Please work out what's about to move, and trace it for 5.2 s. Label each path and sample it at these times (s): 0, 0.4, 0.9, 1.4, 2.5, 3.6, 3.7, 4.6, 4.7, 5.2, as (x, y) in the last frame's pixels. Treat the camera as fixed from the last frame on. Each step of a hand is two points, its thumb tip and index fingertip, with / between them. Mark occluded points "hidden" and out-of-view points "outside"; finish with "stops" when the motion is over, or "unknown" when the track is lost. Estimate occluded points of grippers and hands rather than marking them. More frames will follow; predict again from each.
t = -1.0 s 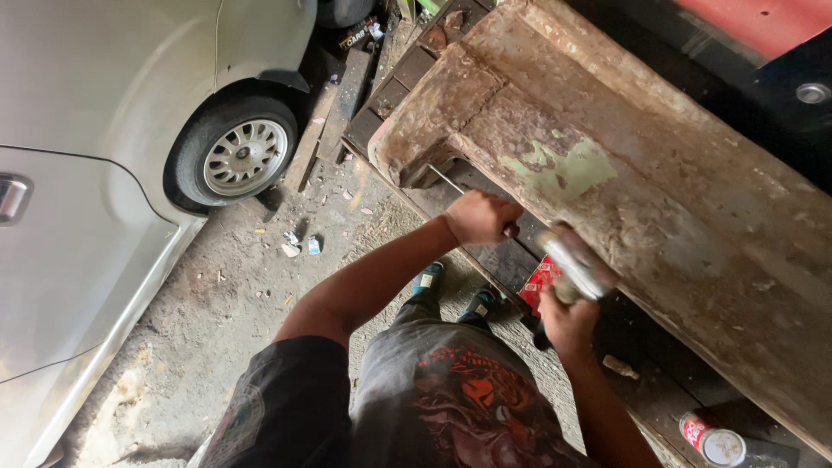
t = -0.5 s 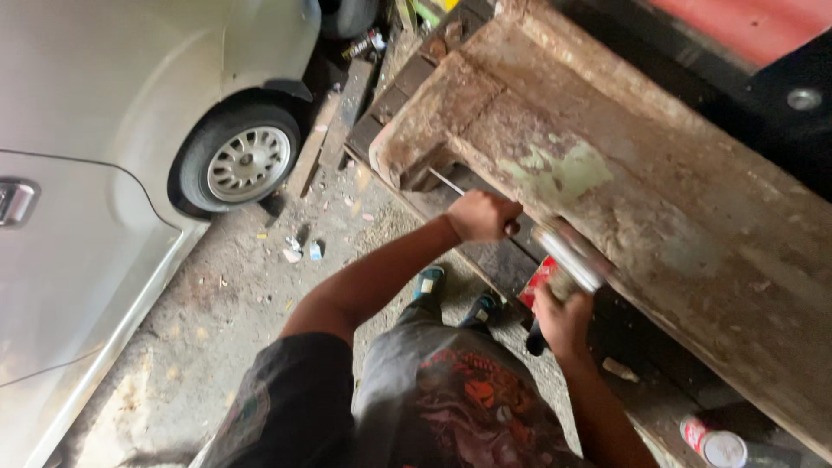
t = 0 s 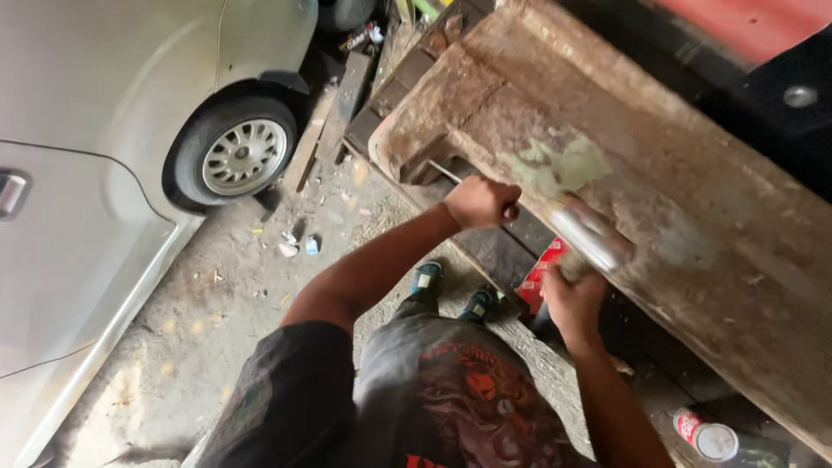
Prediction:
metal-headed hammer with black grip: (577, 259) (581, 238) (566, 224) (600, 235) (558, 250) (600, 268) (602, 270) (591, 272) (559, 255) (583, 271)
left hand: (509, 216)/(510, 209) (513, 188)/(507, 186) (513, 192)/(507, 188) (515, 199)/(503, 195) (508, 199)/(500, 199) (517, 208)/(506, 210) (515, 207)/(506, 207) (520, 208)/(511, 203) (520, 205)/(512, 201) (525, 223)/(509, 212)
right hand: (546, 267)/(554, 273) (559, 250)/(566, 252) (550, 246)/(556, 248) (567, 254)/(576, 253) (543, 265)/(551, 265) (567, 280)/(574, 278) (569, 281)/(576, 279) (552, 280)/(560, 276) (537, 278)/(543, 278) (555, 283)/(562, 280)

